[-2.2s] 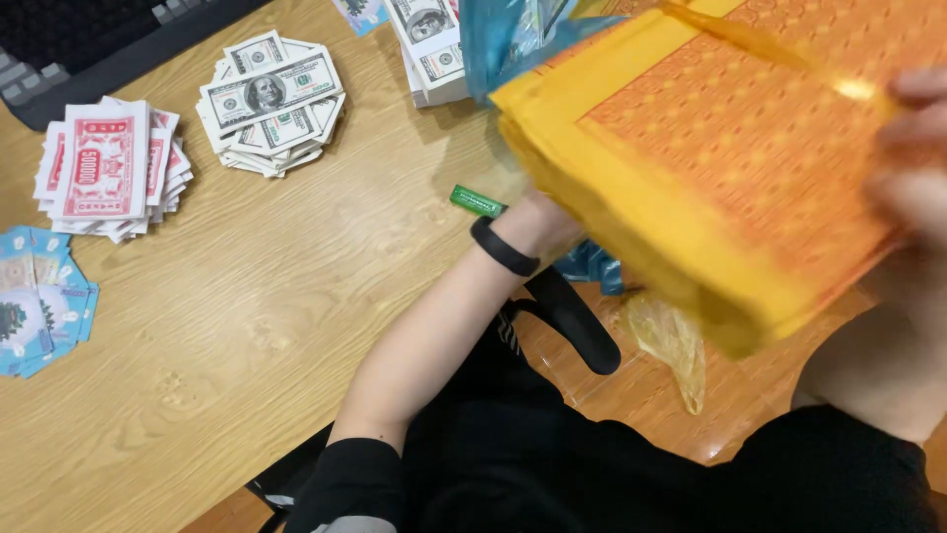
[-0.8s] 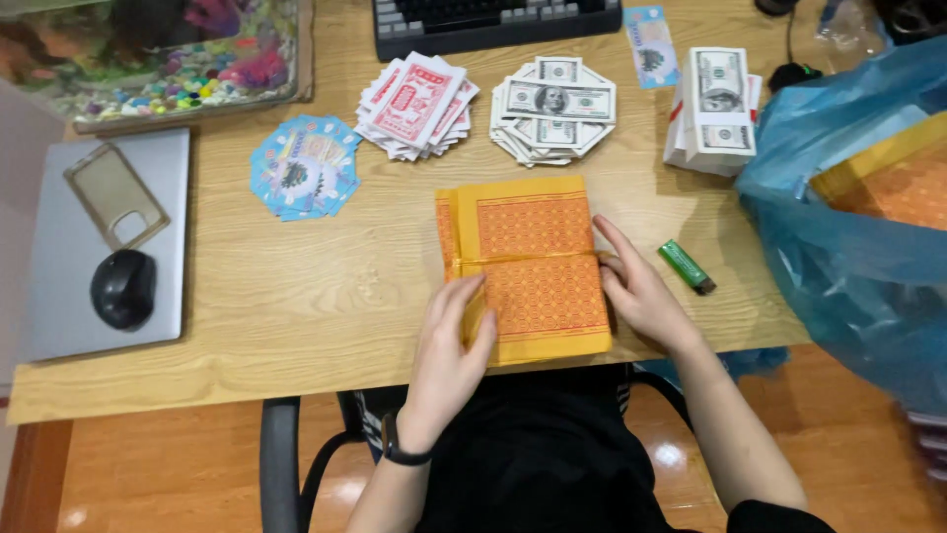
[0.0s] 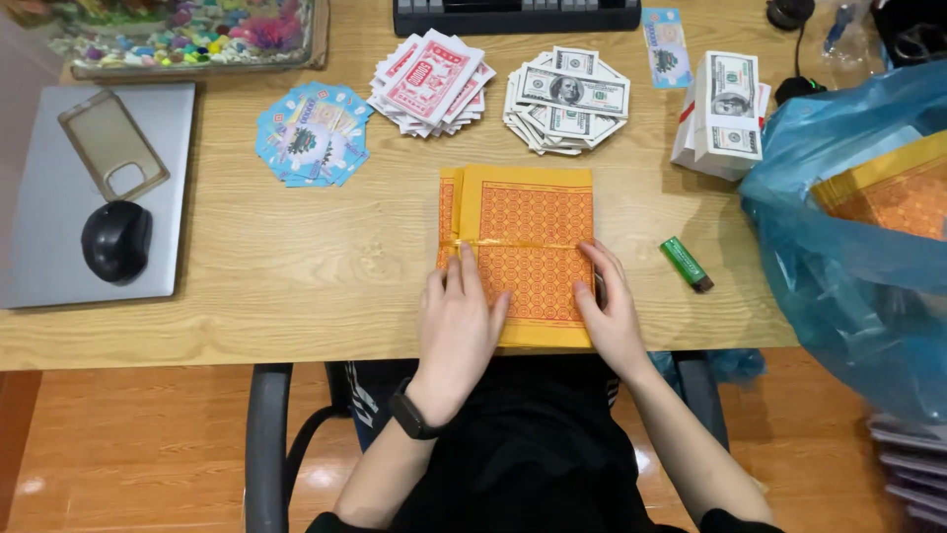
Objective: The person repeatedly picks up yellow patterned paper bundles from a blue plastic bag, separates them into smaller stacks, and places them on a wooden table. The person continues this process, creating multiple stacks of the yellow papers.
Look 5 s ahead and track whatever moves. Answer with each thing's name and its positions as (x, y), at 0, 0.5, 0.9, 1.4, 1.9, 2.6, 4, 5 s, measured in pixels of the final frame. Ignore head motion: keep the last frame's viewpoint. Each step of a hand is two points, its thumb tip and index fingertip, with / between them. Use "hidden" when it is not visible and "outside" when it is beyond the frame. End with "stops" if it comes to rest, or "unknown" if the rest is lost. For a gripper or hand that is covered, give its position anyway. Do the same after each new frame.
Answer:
ribbon-tied yellow paper bundle: (519, 255) (520, 263) (518, 270) (506, 273) (511, 264) (509, 260) (482, 272) (482, 272)
yellow patterned paper stack: hidden hidden hidden hidden hidden hidden (582, 377) (697, 307)
left hand: (510, 295)/(467, 246) (507, 279)/(471, 244) (479, 304)/(472, 259) (439, 289)/(441, 275) (540, 352)/(552, 311) (529, 314)/(540, 296) (508, 322)/(504, 320) (417, 260)/(411, 266)
right hand: (579, 285)/(582, 245) (583, 284)/(585, 252) (583, 287)/(585, 252) (596, 309)/(583, 293) (608, 295)/(587, 274) (622, 281)/(610, 272) (636, 359)/(608, 328) (774, 317)/(759, 301)

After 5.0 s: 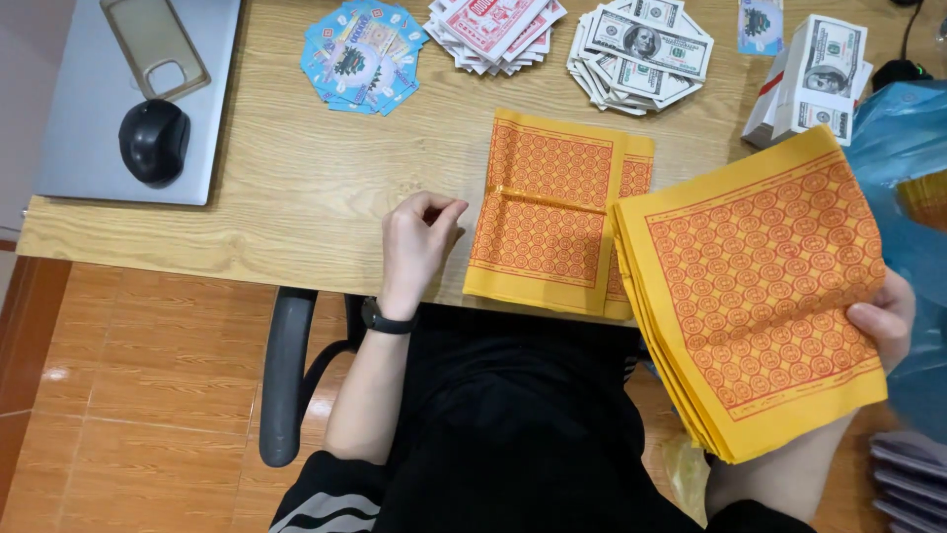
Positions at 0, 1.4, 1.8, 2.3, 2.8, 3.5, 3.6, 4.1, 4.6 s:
yellow patterned paper stack: (755, 293) (775, 206) (692, 179) (670, 178) (638, 192) (682, 201) (702, 195) (650, 219) (648, 219)
left hand: (463, 202)/(456, 209) (444, 197)/(442, 155) (651, 284)/(644, 198) (639, 235)/(639, 210) (622, 250)/(626, 203) (685, 313)/(691, 221) (675, 295)/(679, 213) (630, 253)/(622, 187) (642, 263)/(624, 187)
right hand: (842, 314)/(827, 296) (863, 239)/(849, 174) (661, 285)/(685, 247) (669, 227)/(721, 158) (678, 254)/(699, 201) (684, 268)/(672, 252) (678, 262)/(665, 246) (645, 212)/(646, 182) (638, 216)/(641, 194)

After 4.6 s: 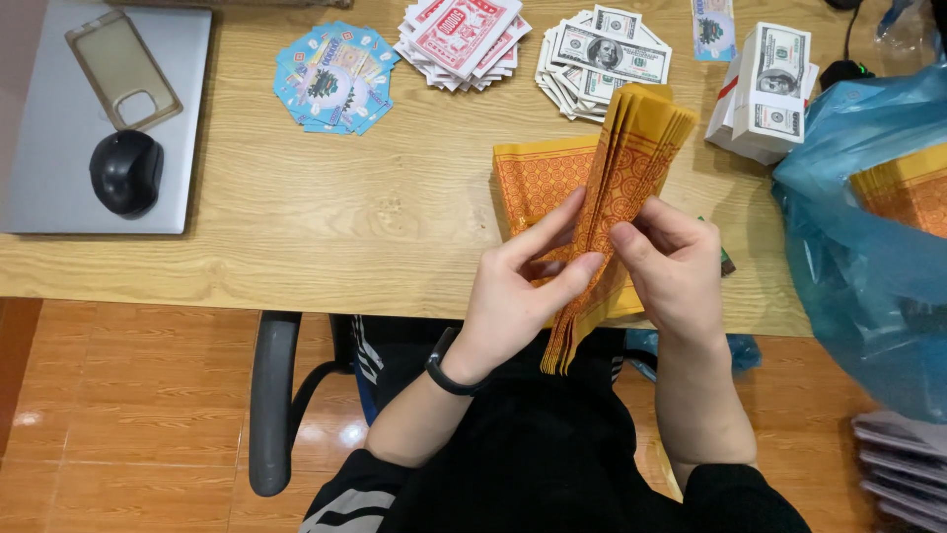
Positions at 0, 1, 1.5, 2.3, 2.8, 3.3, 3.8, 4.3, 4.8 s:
yellow patterned paper stack: hidden hidden hidden (402, 181) (299, 227) (362, 217) stops
yellow patterned paper stack: (611, 219) (611, 221) (611, 219) (650, 200) (664, 234) (362, 219) (271, 217) (273, 219) (288, 219)
left hand: (608, 262)/(587, 191) (610, 259)/(586, 188) (608, 265)/(586, 194) (348, 196)/(361, 171) (308, 275)/(330, 250) (236, 261)/(306, 216) (226, 214)/(233, 209) (214, 221)/(222, 221) (231, 227)/(223, 217)
right hand: (601, 218)/(603, 196) (605, 211)/(617, 238) (594, 221)/(614, 238) (703, 255)/(710, 256) (735, 241)/(732, 205) (428, 164)/(404, 135) (328, 211)/(322, 194) (346, 260)/(349, 243) (352, 288)/(355, 269)

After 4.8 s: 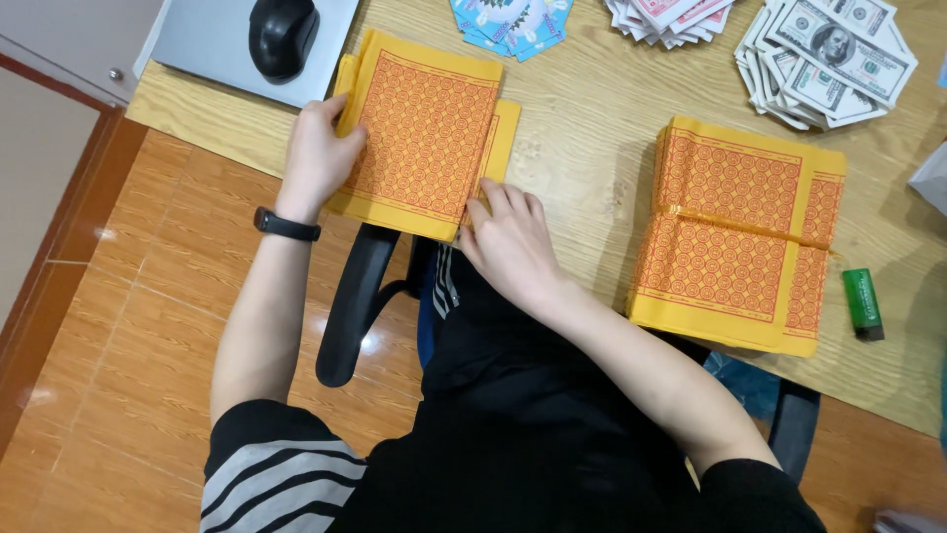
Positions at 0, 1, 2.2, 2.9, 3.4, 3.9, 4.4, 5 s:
ribbon-tied yellow paper bundle: (737, 234) (737, 234) (778, 248) (801, 243) (828, 243) (833, 241) (836, 242) (851, 240)
left hand: (362, 126)/(355, 113) (570, 202)/(593, 170) (665, 312)/(678, 285) (627, 300)/(657, 256) (639, 304)/(658, 255) (676, 275)/(694, 258) (675, 279)/(694, 262) (686, 301)/(696, 279)
right hand: (465, 228)/(472, 208) (684, 214)/(699, 182) (793, 275)/(824, 239) (794, 292)/(798, 254) (786, 291)/(763, 303) (824, 296)/(807, 262) (796, 322)/(757, 286) (786, 297)/(758, 281)

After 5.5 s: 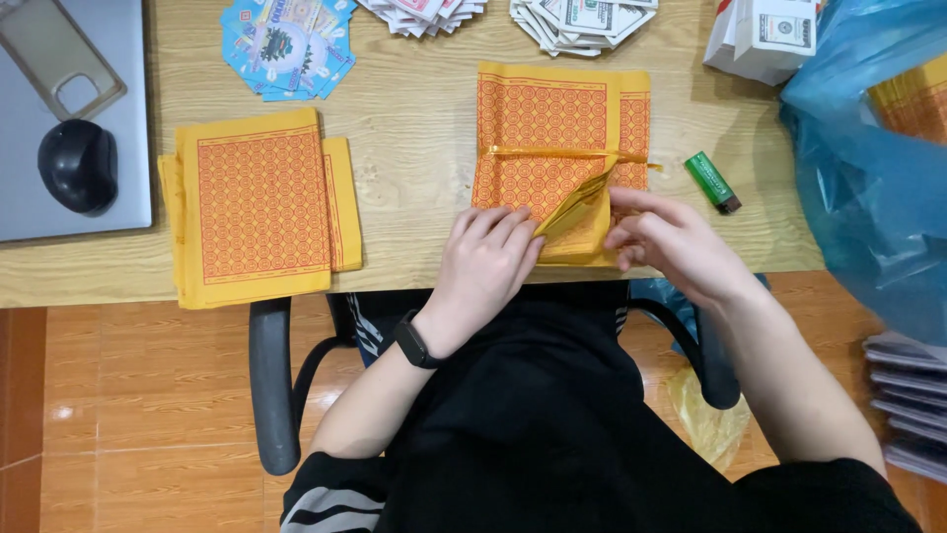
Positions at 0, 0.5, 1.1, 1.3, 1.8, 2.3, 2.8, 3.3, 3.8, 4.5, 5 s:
ribbon-tied yellow paper bundle: (562, 160) (563, 162) (565, 161) (530, 154) stops
yellow patterned paper stack: hidden hidden (572, 171) (576, 201) (585, 271) (551, 218) (589, 214) (583, 218) (588, 216) (582, 221) (583, 223)
left hand: (541, 239)/(536, 226) (565, 262)/(544, 223) (570, 256)/(569, 246) (608, 293)/(590, 270) (525, 268)/(536, 252) (542, 224)/(550, 199) (578, 245)/(560, 166) (563, 233)/(553, 169) (575, 243)/(557, 167) (568, 243)/(552, 167) (565, 240)/(556, 171)
right hand: (630, 229)/(608, 200) (646, 208)/(625, 174) (640, 193)/(590, 203) (625, 242)/(615, 225) (656, 308)/(630, 268) (596, 251)/(578, 224) (590, 211)/(609, 206) (584, 210)/(599, 195) (586, 212)/(600, 198) (585, 215)/(595, 189) (581, 205)/(593, 198)

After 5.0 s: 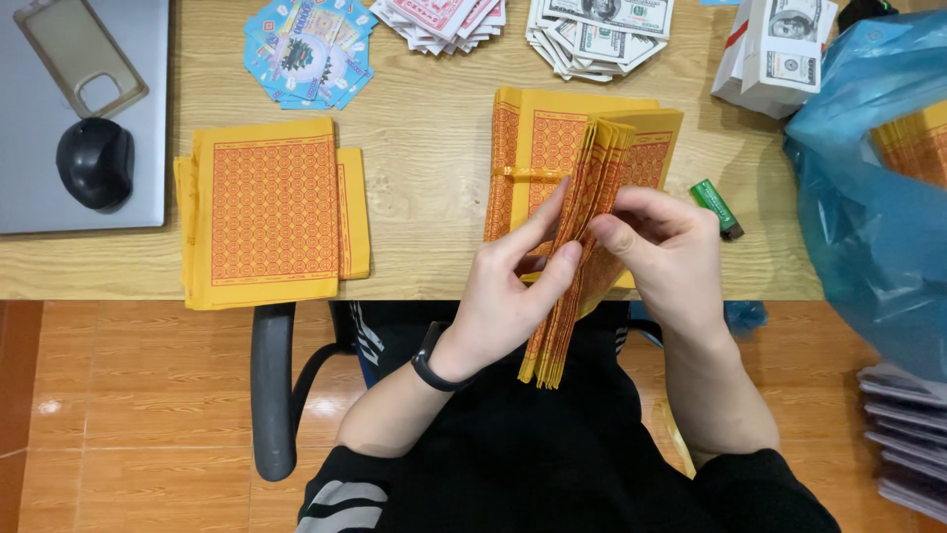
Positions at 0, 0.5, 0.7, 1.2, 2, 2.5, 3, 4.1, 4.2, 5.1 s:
ribbon-tied yellow paper bundle: (542, 170) (542, 170) (542, 170) (542, 170) (542, 170) (542, 170) (542, 170) (542, 170) (542, 170) (576, 187)
yellow patterned paper stack: hidden hidden hidden hidden (263, 203) (354, 206) stops
yellow patterned paper stack: (592, 234) (587, 231) (586, 231) (573, 236) (615, 203) (611, 206) (443, 272) (273, 204) (269, 204) (277, 207)
left hand: (575, 249)/(568, 182) (577, 250)/(563, 182) (561, 240)/(560, 181) (540, 265)/(533, 194) (242, 249)/(234, 239) (230, 280)/(245, 275) (406, 305)/(414, 289) (229, 202)/(195, 174) (223, 204)/(184, 180) (515, 229)/(504, 207)
right hand: (591, 216)/(602, 210) (593, 214)/(599, 208) (592, 213)/(597, 211) (588, 221)/(603, 239) (710, 192)/(695, 153) (710, 200)/(715, 174) (499, 199)/(491, 180) (598, 170)/(608, 118) (670, 138)/(689, 92) (632, 210)/(629, 178)

